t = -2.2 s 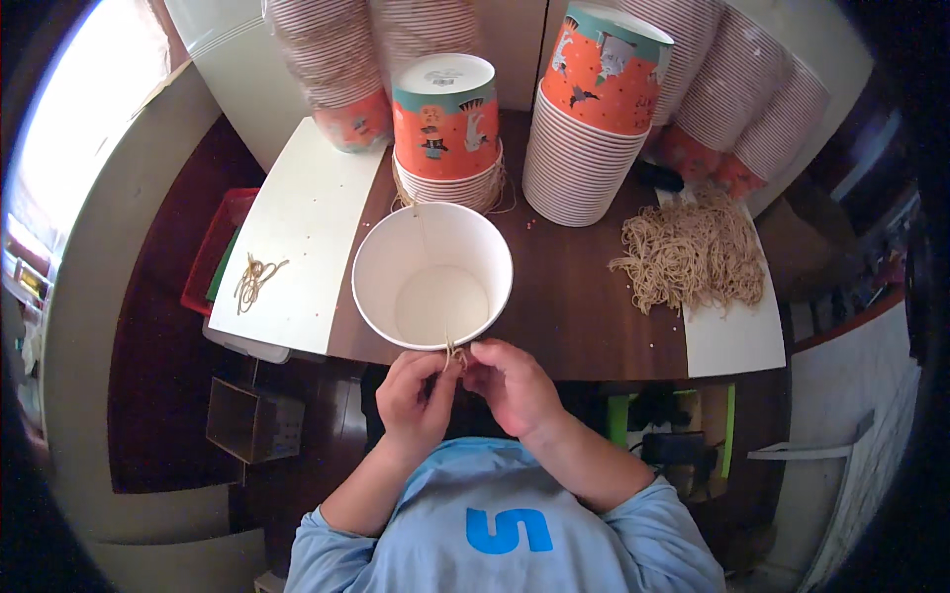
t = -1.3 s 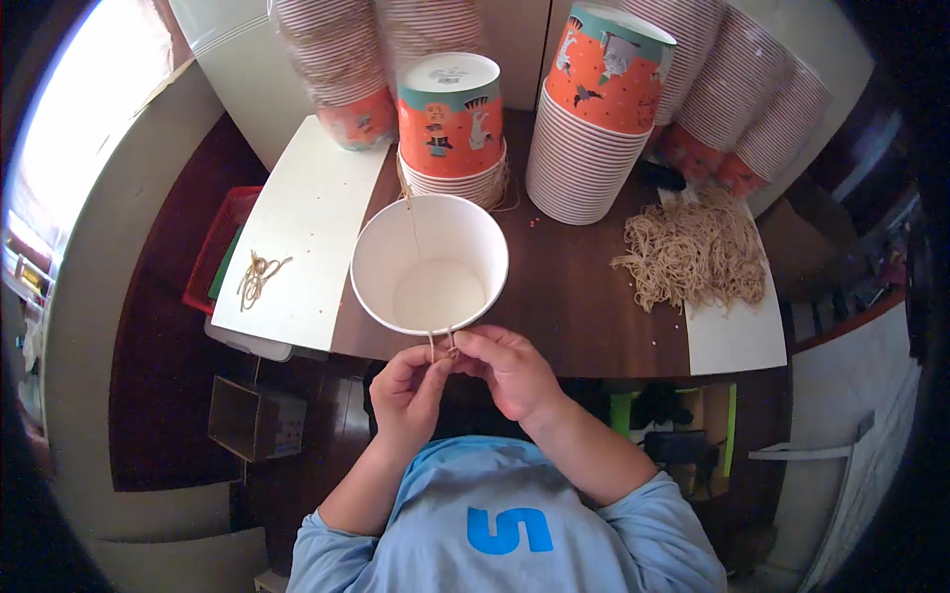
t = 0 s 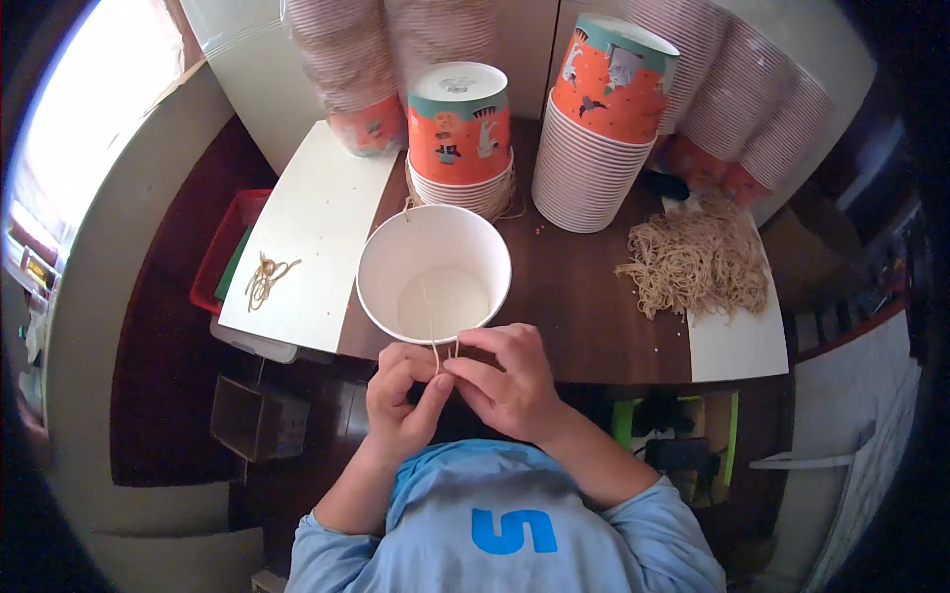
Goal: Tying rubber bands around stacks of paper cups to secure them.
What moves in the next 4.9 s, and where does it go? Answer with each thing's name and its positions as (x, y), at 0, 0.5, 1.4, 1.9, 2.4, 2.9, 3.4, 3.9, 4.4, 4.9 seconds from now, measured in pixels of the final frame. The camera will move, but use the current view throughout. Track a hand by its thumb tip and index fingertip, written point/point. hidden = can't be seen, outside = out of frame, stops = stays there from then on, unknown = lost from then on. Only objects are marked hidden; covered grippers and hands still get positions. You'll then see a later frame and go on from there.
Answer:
orange printed paper bucket: (433, 277) (433, 277) (471, 265) (448, 219) (450, 79) (466, 124) stops
orange printed paper bucket: (613, 79) (613, 79) (613, 79) (613, 79) (613, 79) (613, 79) (607, 80) outside (517, 300) (513, 285)
piece of tan twine: (436, 345) (430, 332) (411, 337) hidden hidden hidden hidden hidden hidden hidden
left hand: (445, 375)/(440, 376) (445, 379)/(445, 382) (391, 371)/(394, 377) (336, 292)/(377, 272) (419, 136)/(385, 72) (449, 201)/(417, 161) (435, 249)/(408, 221) (431, 250)/(406, 220) (451, 288)/(452, 244) (441, 288)/(435, 251)
right hand: (462, 378)/(457, 365) (445, 382)/(451, 371) (524, 239)/(542, 190) (533, 258)/(539, 208) (472, 97)/(517, 34) (491, 162)/(510, 146) (627, 73)/(645, 53) unknown

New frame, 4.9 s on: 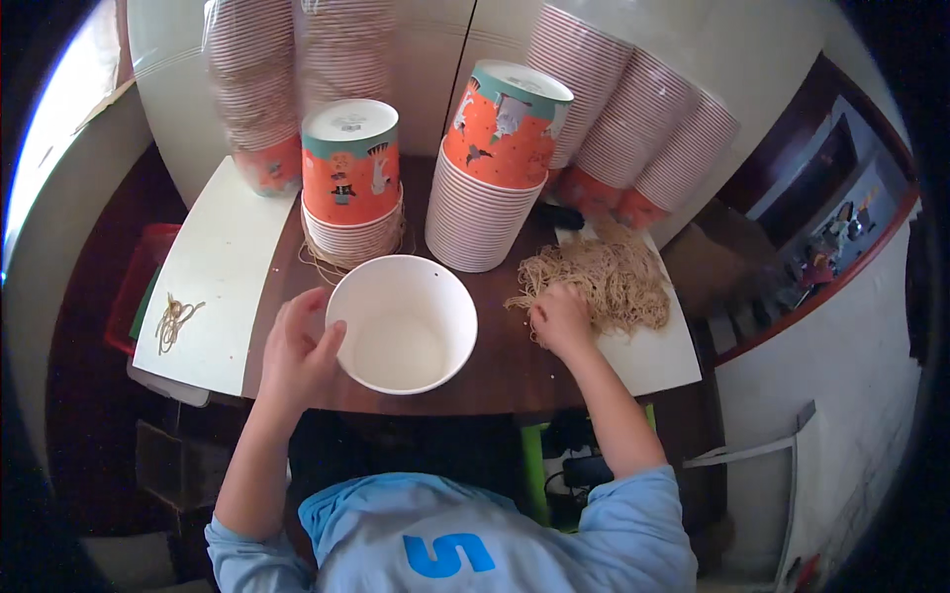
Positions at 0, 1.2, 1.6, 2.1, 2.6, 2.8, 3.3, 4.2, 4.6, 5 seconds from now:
orange printed paper bucket: (401, 325) (398, 327) (398, 327) (398, 327) (398, 327) (398, 327) (402, 325) (430, 344) stops
piece of tan twine: hidden (486, 387) (479, 391) (482, 395) (483, 396) (484, 397) (461, 377) (473, 307) (472, 306) (466, 301)
left hand: (330, 331)/(323, 295) (406, 452)/(413, 456) (391, 442)/(413, 460) (399, 448)/(415, 468) (404, 460)/(408, 464) (401, 469)/(401, 456) (414, 270)/(423, 246) (349, 332)/(354, 328) stops
right hand: (531, 312)/(537, 306) (426, 449)/(422, 440) (422, 451)/(418, 447) (427, 461)/(421, 453) (426, 460)/(423, 452) (423, 460)/(422, 457) (459, 383)/(461, 381) (380, 324)/(382, 324) (377, 323)/(379, 322) (370, 324)/(371, 324)

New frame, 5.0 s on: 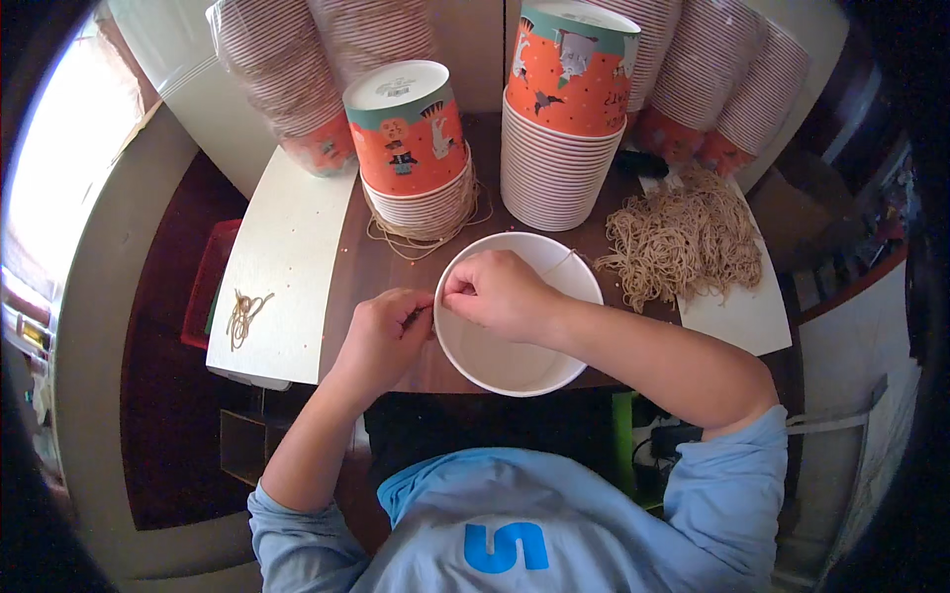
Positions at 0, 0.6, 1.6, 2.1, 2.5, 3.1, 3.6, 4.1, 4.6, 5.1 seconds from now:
orange printed paper bucket: (518, 316) (513, 287) (518, 272) (533, 282) (516, 277) (506, 277) (495, 274) (495, 275) (490, 278) (470, 281)
piece of tan twine: (554, 267) (443, 341) (483, 361) (522, 357) (513, 359) (497, 362) stops
left hand: (430, 309)/(432, 301) (418, 365)/(427, 374) (469, 395)/(468, 375) (500, 386)/(515, 354) (508, 376)/(504, 363) (493, 377)/(497, 372) (487, 379)/(481, 362) (488, 381)/(489, 372) (475, 379)/(473, 373) (473, 377)/(480, 376)
right hand: (449, 299)/(451, 299) (527, 377)/(517, 362) (480, 380)/(483, 375) (509, 387)/(512, 379) (531, 367)/(535, 362) (505, 374)/(499, 365) (513, 365)/(498, 363) (511, 366)/(494, 363) (503, 358)/(491, 354) (523, 342)/(529, 341)

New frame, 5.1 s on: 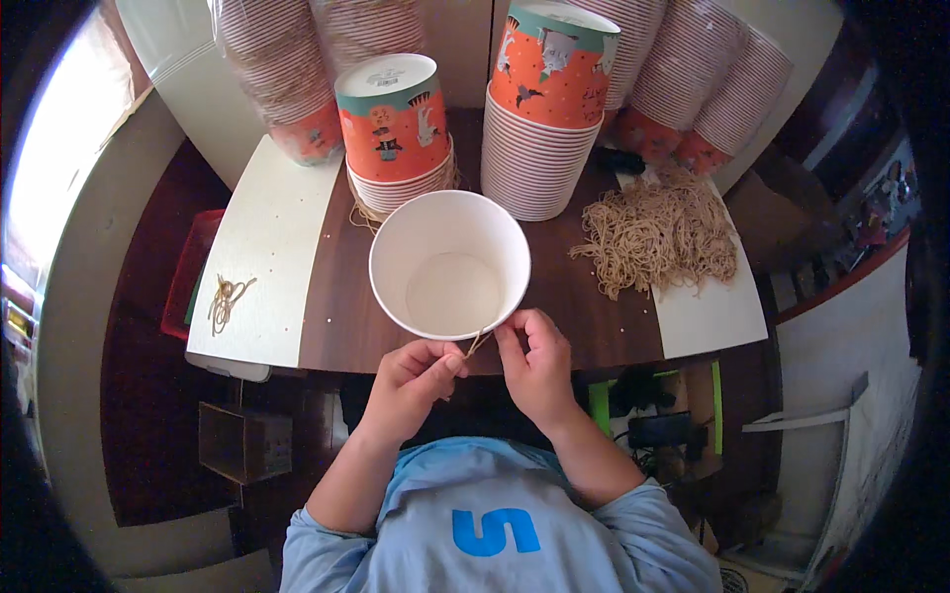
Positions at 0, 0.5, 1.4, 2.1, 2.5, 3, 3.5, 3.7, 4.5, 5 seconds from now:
orange printed paper bucket: (450, 265) (452, 263) (502, 265) (502, 263) (502, 263) (502, 263) (502, 263) (502, 263) (495, 321) (489, 337)
piece of tan twine: (477, 344) (466, 356) (445, 354) (465, 358) (474, 370) (480, 379) (536, 342) (530, 335) (561, 300) (560, 314)
left hand: (451, 357)/(459, 357) (451, 392)/(460, 388) (327, 389)/(336, 406) (421, 376)/(452, 397) (446, 411)/(460, 425) (444, 380)/(462, 400) (455, 395)/(460, 398) (465, 403)/(468, 391) (437, 275)/(451, 262) (442, 277)/(447, 280)
right hand: (500, 324)/(507, 323) (482, 367)/(472, 350) (587, 307)/(571, 270) (482, 349)/(483, 345) (465, 436)/(443, 349) (468, 395)/(465, 382) (478, 401)/(473, 391) (487, 394)/(488, 386) (551, 305)/(558, 302) (548, 315)/(555, 312)

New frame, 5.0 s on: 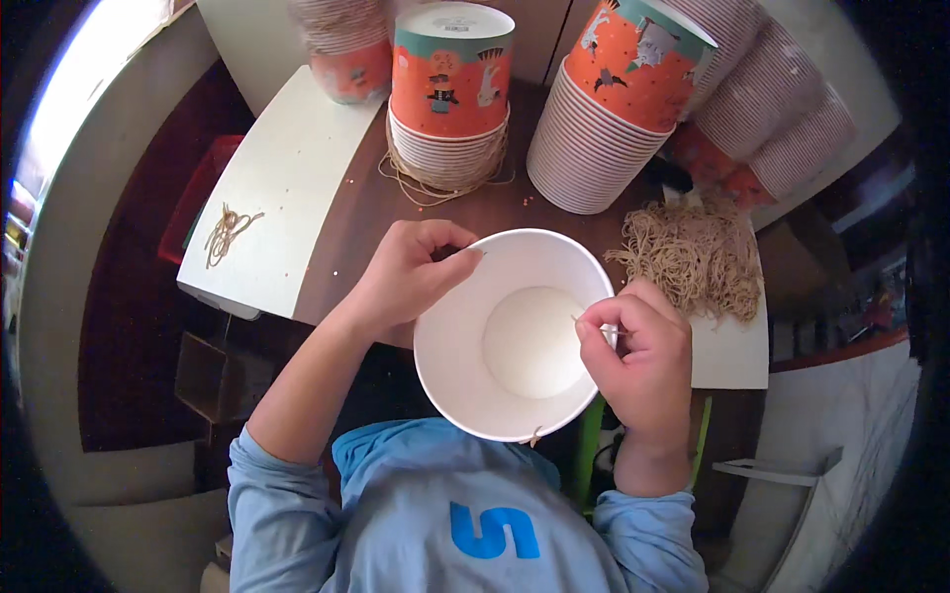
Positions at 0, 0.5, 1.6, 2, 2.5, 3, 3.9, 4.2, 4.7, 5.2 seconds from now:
orange printed paper bucket: (515, 335) (520, 336) (532, 299) (531, 298) (533, 299) (545, 306) (552, 320) (555, 319) (536, 273) (509, 251)
piece of tan twine: (600, 329) (614, 313) (586, 262) (585, 260) (582, 254) (461, 307) (468, 295) (466, 299) (465, 330) (459, 321)
left hand: (474, 255)/(478, 258) (479, 272)/(465, 247) (437, 284)/(440, 276) (437, 283)/(440, 272) (437, 281)/(437, 273) (406, 337)/(414, 336) (435, 296)/(450, 299) (447, 321)/(446, 310) (453, 341)/(450, 330) (456, 336)/(451, 328)
right hand: (585, 326)/(595, 326) (591, 312)/(599, 308) (477, 275)/(477, 273) (473, 275)/(473, 271) (466, 278)/(466, 277) (546, 339)/(548, 311) (492, 318)/(495, 310) (495, 322)/(503, 321) (494, 370)/(500, 368) (498, 348)/(503, 343)

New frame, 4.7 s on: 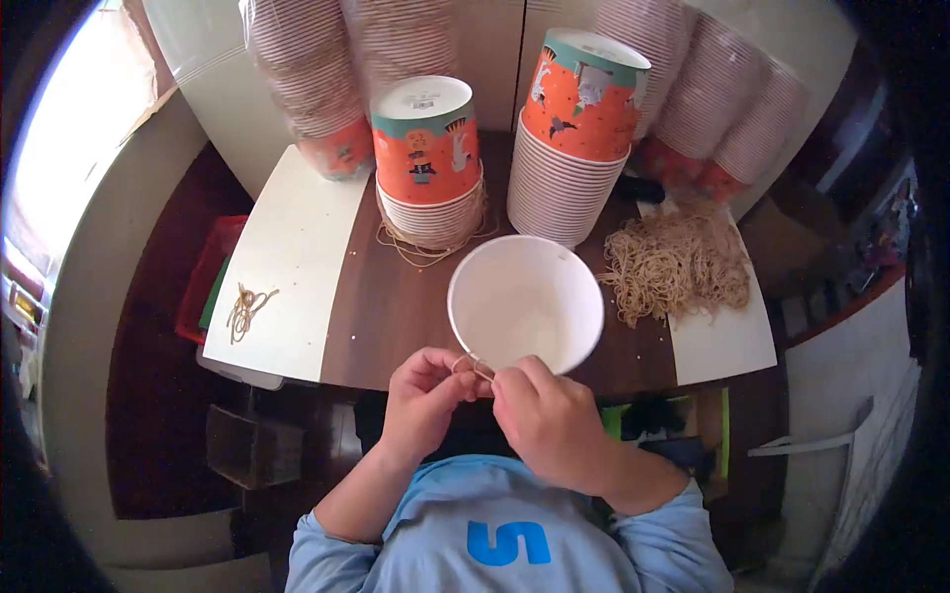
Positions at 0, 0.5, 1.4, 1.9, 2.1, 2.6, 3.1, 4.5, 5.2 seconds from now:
orange printed paper bucket: (525, 307) (501, 292) (443, 295) (427, 301) (425, 303) (422, 303) (417, 299) stops
piece of tan twine: (473, 366) (468, 360) (445, 372) (447, 377) (447, 377) (442, 376) (433, 372) (427, 358) (428, 357)
left hand: (465, 378)/(461, 369) (468, 374)/(462, 367) (450, 384)/(439, 381) (443, 388)/(441, 378) (454, 393)/(450, 378) (441, 389)/(439, 384) (434, 388)/(432, 382) (440, 381)/(441, 374) (433, 371)/(433, 371)
right hand: (504, 396)/(508, 392) (505, 378)/(509, 372) (471, 380)/(456, 375) (470, 369)/(454, 371) (469, 368)/(457, 371) (470, 365)/(456, 367) (468, 356)/(452, 358) (465, 383)/(465, 374) (474, 376)/(475, 368)

